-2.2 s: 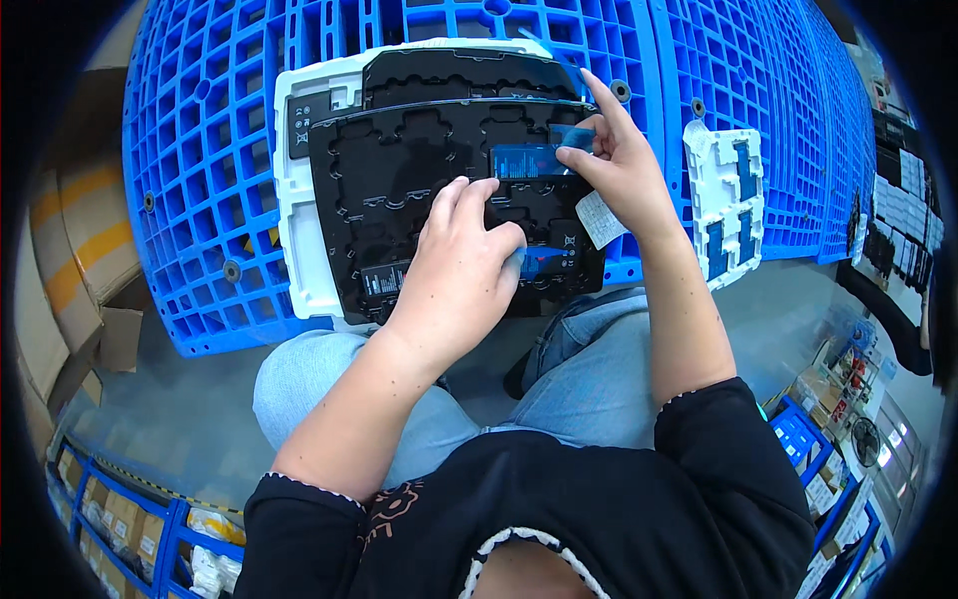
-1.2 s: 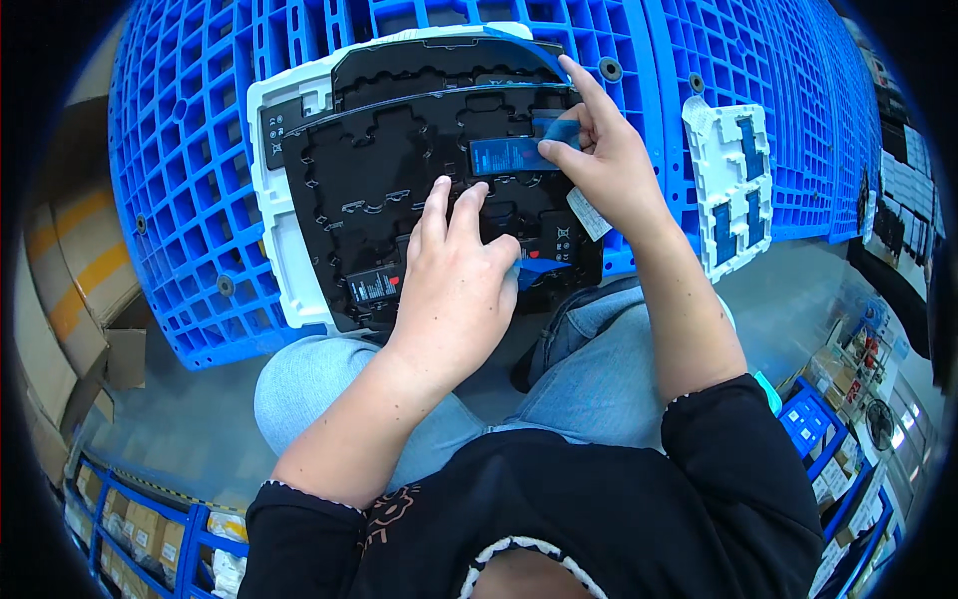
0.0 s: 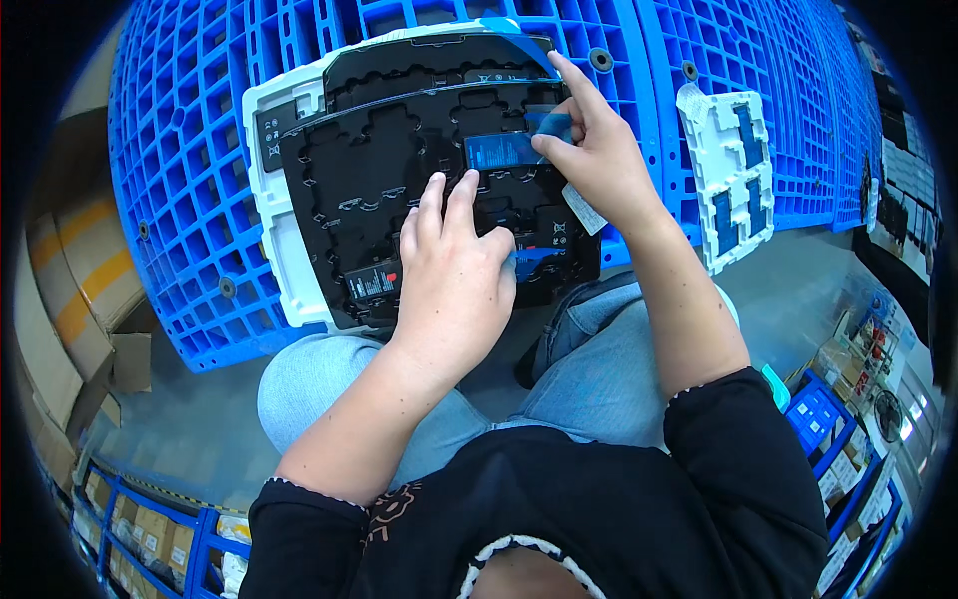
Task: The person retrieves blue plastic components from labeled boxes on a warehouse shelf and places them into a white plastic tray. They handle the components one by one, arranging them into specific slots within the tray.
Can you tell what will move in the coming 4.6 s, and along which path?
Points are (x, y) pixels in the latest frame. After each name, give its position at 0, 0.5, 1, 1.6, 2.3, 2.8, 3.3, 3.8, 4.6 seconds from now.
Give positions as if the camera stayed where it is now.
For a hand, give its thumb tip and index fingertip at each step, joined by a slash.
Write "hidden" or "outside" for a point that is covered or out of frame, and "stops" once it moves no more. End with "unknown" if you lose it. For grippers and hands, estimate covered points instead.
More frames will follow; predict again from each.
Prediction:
translucent blue L-shaped plastic film: (510, 148) (509, 148) (511, 147) (497, 89) stops
translucent blue L-shaped plastic film: (521, 43) (521, 44) (532, 58) (648, 99) (600, 223) (578, 142) (577, 129) (644, 128) (507, 187)
translucent blue L-shaped plastic film: (528, 258) (526, 256) (530, 252) (517, 254) (466, 262) (269, 218) (264, 228) (257, 246) (504, 292)
left hand: (494, 261)/(497, 250) (494, 261)/(495, 251) (494, 252)/(495, 248) (490, 254)/(492, 247) (456, 269)/(450, 256) (254, 210)/(259, 208) (256, 216)/(263, 211) (252, 247)/(255, 236) (488, 298)/(484, 280)
right hand: (542, 141)/(554, 62) (539, 140)/(551, 57) (537, 138)/(547, 54) (635, 93)/(640, 85) (601, 174)/(598, 165) (583, 160)/(580, 156) (584, 138)/(581, 137) (639, 123)/(635, 119) (529, 181)/(541, 165)

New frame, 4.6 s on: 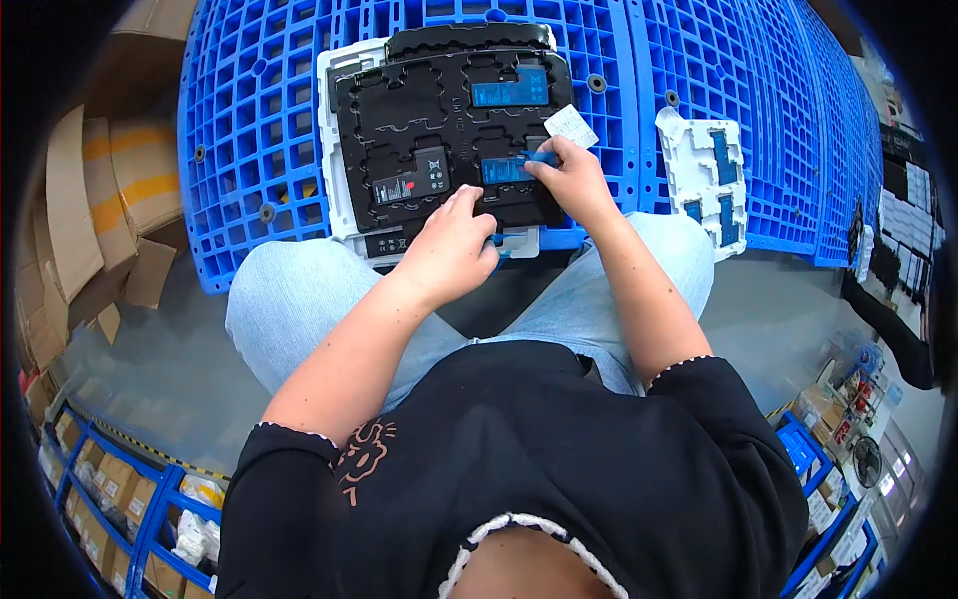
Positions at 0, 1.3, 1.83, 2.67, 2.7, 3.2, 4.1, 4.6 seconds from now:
translucent blue L-shaped plastic film: (498, 244) (505, 244) (471, 178) (407, 186) (405, 186) (406, 182) (409, 184) (414, 182)
left hand: (485, 246)/(484, 234) (480, 246)/(479, 235) (467, 176)/(477, 193) (345, 176)/(332, 172) (347, 177)/(334, 173) (367, 176)/(355, 171) (368, 179)/(359, 174) (389, 189)/(357, 176)
right hand: (529, 167)/(541, 158) (544, 162)/(569, 138) (516, 189)/(509, 185) (424, 177)/(436, 168) (422, 175)/(434, 166) (430, 170)/(442, 163) (433, 170)/(444, 161) (436, 163)/(446, 157)

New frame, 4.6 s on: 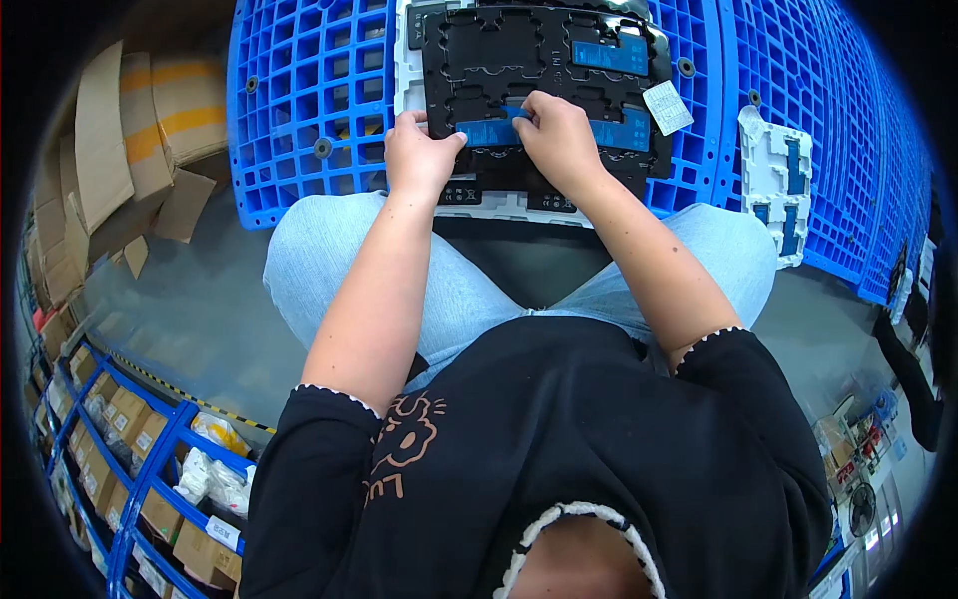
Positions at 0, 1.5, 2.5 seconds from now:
translucent blue L-shaped plastic film: (621, 133) (646, 141) (632, 134)
translucent blue L-shaped plastic film: (495, 132) (522, 122) (522, 122)
left hand: (461, 138)/(427, 121) (622, 130)/(629, 114) (611, 118)/(603, 99)
right hand: (517, 117)/(528, 113) (606, 168)/(618, 148) (605, 165)/(614, 146)

